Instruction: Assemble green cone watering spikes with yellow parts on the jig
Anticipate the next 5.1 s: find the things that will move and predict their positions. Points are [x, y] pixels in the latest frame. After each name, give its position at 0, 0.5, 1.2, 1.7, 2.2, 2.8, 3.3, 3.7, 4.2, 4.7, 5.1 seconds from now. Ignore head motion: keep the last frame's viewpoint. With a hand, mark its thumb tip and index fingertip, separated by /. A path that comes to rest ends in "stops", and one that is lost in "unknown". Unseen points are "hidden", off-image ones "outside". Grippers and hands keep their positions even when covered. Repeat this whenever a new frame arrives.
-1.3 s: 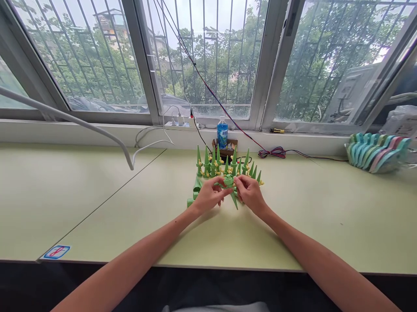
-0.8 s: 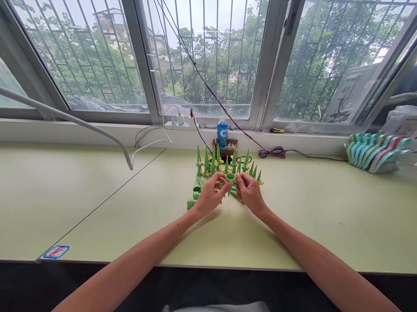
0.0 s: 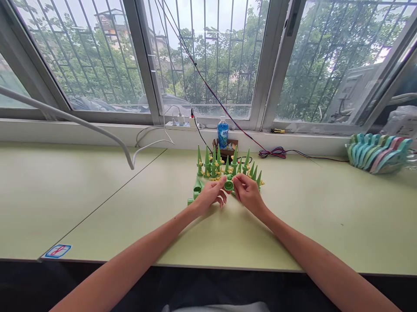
left hand: [227, 177]/[230, 192] [235, 191]/[232, 189] [229, 178]/[228, 189] [233, 188]/[228, 188] [233, 186]/[228, 182] [227, 177]/[231, 189] [232, 188]/[235, 184] [232, 187]/[233, 179] [229, 179]/[233, 193] [235, 190]/[232, 184] [234, 188]/[230, 181]

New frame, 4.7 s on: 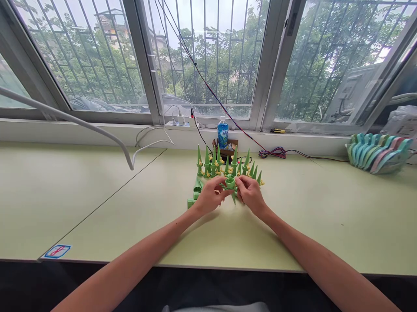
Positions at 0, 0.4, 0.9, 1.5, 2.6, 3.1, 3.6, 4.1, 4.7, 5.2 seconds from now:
yellow valve body: [236, 179] [236, 177] [233, 178] [234, 179] [235, 178] [232, 180] [232, 179] [230, 181] [229, 180] [225, 180]
left hand: [235, 190]/[232, 184] [234, 188]/[230, 181] [228, 177]/[231, 189] [234, 189]/[232, 186] [235, 189]/[230, 191] [232, 188]/[229, 183] [228, 177]/[226, 187] [231, 184]/[226, 190] [228, 179]/[230, 182] [226, 178]/[231, 183]
right hand: [235, 178]/[237, 188] [236, 176]/[238, 186] [234, 179]/[234, 187] [234, 179]/[236, 188] [234, 178]/[236, 187] [233, 179]/[234, 188] [233, 180]/[233, 188] [230, 183]/[233, 192] [230, 182]/[231, 190] [224, 189]/[228, 192]

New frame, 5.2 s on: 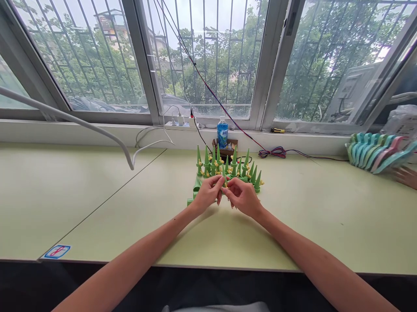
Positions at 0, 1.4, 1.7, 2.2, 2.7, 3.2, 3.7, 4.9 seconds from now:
left hand: [225, 178]/[230, 182] [224, 176]/[226, 186] [224, 175]/[222, 181] [229, 184]/[223, 188] [228, 180]/[225, 185] [214, 170]/[219, 178] [214, 171]/[220, 179] [223, 176]/[223, 185]
right hand: [223, 189]/[228, 192] [222, 190]/[228, 193] [224, 187]/[227, 188] [229, 181]/[233, 187] [230, 180]/[241, 192] [234, 179]/[234, 185] unknown

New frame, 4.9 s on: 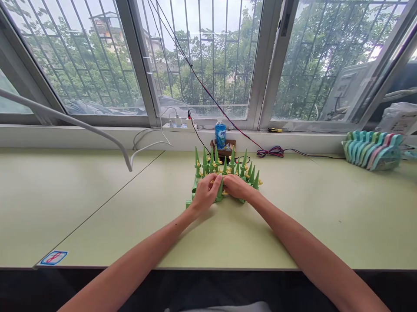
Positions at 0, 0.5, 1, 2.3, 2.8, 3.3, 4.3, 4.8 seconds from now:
left hand: [222, 177]/[222, 185] [226, 182]/[224, 186] [225, 190]/[224, 193] [217, 175]/[215, 182] [220, 176]/[219, 182] stops
right hand: [224, 186]/[225, 191] [226, 187]/[222, 190] [226, 181]/[226, 187] [228, 181]/[224, 183] [226, 182]/[223, 183] [224, 186]/[222, 185] [225, 184]/[232, 193] [223, 187]/[225, 189]

